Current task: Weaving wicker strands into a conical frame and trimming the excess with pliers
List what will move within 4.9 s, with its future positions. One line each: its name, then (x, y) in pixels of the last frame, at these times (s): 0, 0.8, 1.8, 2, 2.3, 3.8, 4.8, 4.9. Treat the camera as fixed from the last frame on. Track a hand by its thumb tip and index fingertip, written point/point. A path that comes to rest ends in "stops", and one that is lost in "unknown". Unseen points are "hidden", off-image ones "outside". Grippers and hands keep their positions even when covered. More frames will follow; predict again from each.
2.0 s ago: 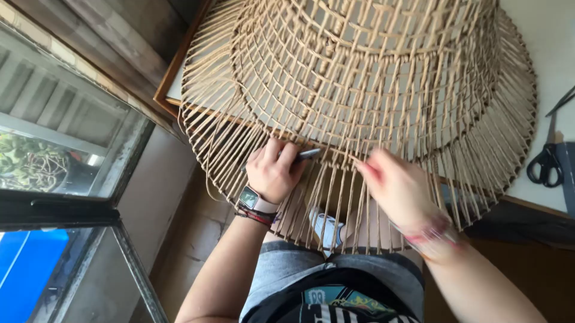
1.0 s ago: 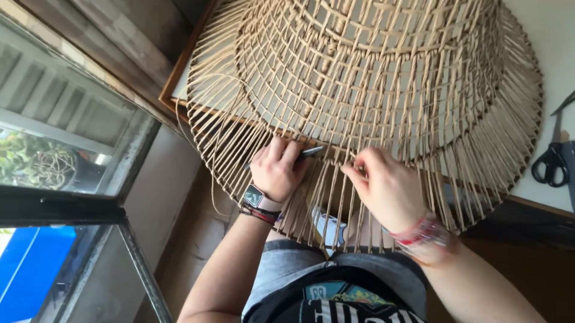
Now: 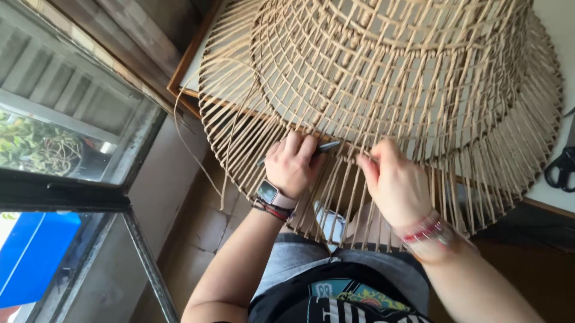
long loose wicker strand: (358, 148) (410, 173) (385, 162) (388, 164) (385, 161) (359, 149) (363, 149) (363, 151)
right hand: (361, 156)/(373, 160) (466, 210)/(486, 218) (409, 186)/(425, 197) (414, 183)/(423, 173) (414, 179)/(435, 199) (365, 153)/(379, 163) (365, 162)/(375, 165) (382, 167)/(395, 178)

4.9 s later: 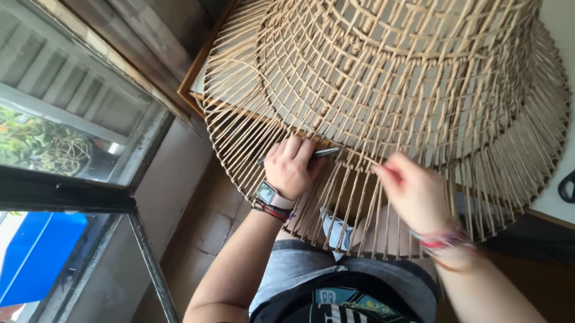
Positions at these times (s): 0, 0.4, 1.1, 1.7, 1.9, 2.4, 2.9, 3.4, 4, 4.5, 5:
long loose wicker strand: (364, 159) (363, 159) (400, 175) (392, 165) (385, 163) (391, 167) (390, 162) (392, 167) (350, 154) (369, 167) (313, 243)
slim metal tweezers: (322, 153) (323, 154) (322, 157) (319, 154) (313, 160) (310, 157) (305, 162) (291, 163) (259, 121) (250, 113) (405, 297)
left hand: (328, 155)/(311, 150) (328, 154)/(312, 149) (327, 154)/(310, 152) (322, 154)/(309, 150) (314, 162)/(312, 147) (309, 161)/(315, 129) (301, 153)/(308, 134) (294, 167)/(279, 135) (263, 120)/(262, 91) (256, 117)/(251, 89) (417, 318)/(416, 270)
right hand: (382, 176)/(394, 187) (369, 175)/(380, 173) (427, 198)/(439, 208) (421, 181)/(424, 190) (409, 173)/(414, 178) (416, 175)/(425, 182) (418, 165)/(436, 186) (419, 176)/(427, 191) (372, 164)/(382, 180) (392, 181)/(393, 182) (404, 291)/(404, 284)

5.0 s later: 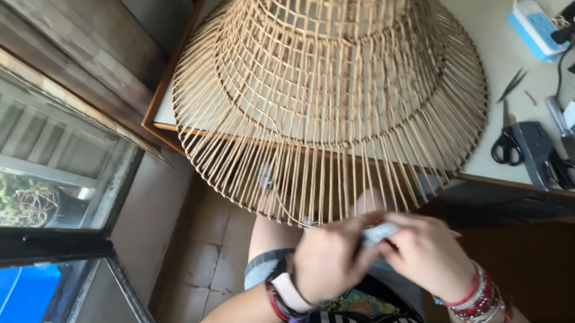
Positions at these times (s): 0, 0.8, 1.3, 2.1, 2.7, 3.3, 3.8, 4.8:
long loose wicker strand: (292, 218) (335, 214) (309, 213) (305, 181) (286, 201) (290, 170) (297, 180) (269, 154)
slim metal tweezers: (376, 234) (204, 214) (264, 202) (280, 201) (293, 200) (204, 185) (269, 193) (254, 194)
left hand: (387, 246)/(380, 212) (221, 223)/(217, 200) (243, 220)/(260, 207) (217, 195)/(195, 166) (288, 203)/(291, 194) (206, 189)/(202, 190) (269, 196)/(271, 180) (273, 183)/(282, 190)
right hand: (382, 244)/(380, 238) (388, 230)/(381, 222) (339, 220)/(338, 216) (356, 194)/(353, 192) (312, 201)/(311, 191) (348, 176)/(352, 169) (323, 185)/(324, 180) (318, 186)/(319, 168)

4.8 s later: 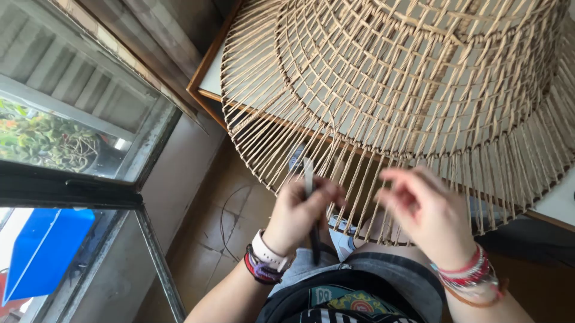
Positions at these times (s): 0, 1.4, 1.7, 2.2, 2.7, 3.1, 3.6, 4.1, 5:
long loose wicker strand: (334, 153) (327, 104) (342, 103) (286, 79) (294, 64) (383, 133) (318, 91) (306, 82) (428, 163)
yellow and black pliers: hidden (357, 165) (389, 193) (400, 196) (391, 171) (431, 206) (417, 193) (412, 177) (491, 239)
left hand: (334, 186)/(341, 195) (332, 116)/(332, 110) (339, 134)/(334, 90) (353, 129)/(344, 131) (359, 128)/(348, 125) (359, 156)/(357, 124) (371, 140)/(363, 142) (364, 134)/(355, 136) (375, 169)/(382, 123)
right hand: (381, 198)/(386, 178) (357, 197)/(338, 186) (398, 221)/(399, 204) (409, 228)/(383, 214) (406, 200)/(383, 198) (449, 231)/(457, 222) (432, 225)/(401, 214) (440, 211)/(400, 204) (509, 271)/(518, 242)

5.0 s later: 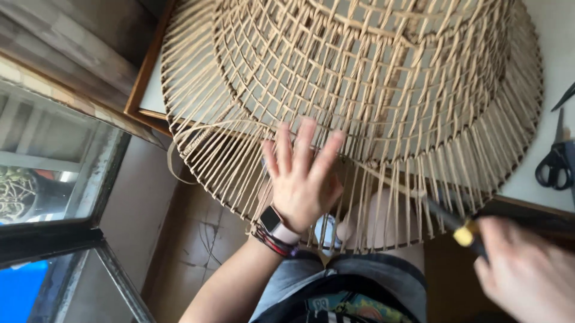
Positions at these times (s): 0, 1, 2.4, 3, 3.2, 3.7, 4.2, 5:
long loose wicker strand: (388, 180) (272, 113) (292, 110) (427, 153) (442, 161) (471, 172) (386, 157) (429, 160)
yellow and black pliers: (461, 233) (402, 181) (414, 192) (496, 189) (526, 200) (452, 233) hidden hidden
left hand: (340, 178)/(337, 135) (360, 156)/(342, 155) (378, 154)/(364, 160) (357, 185)/(349, 139) (360, 182)/(342, 135) (455, 262)/(444, 198) (349, 175)/(348, 162) (332, 169)/(336, 160)
right hand: (481, 264)/(487, 234) (429, 204)/(413, 213) (437, 218)/(405, 218) (516, 210)/(526, 198) (542, 221)/(549, 214) (458, 254)/(458, 223) (391, 170)/(397, 163) (469, 173)/(483, 171)

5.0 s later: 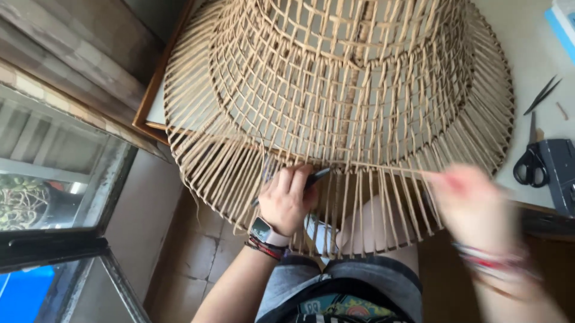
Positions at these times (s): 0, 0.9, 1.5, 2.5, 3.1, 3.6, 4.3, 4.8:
long loose wicker strand: (391, 169) (354, 168) (371, 158) (366, 170) (370, 172) (378, 176) (340, 167) (360, 170)
right hand: (431, 181)/(445, 179) (349, 184)/(364, 176) (360, 175)/(385, 160) (378, 190)/(383, 174) (374, 195)/(383, 172) (392, 203)/(401, 176) (339, 169)/(355, 164) (363, 188)/(374, 176)

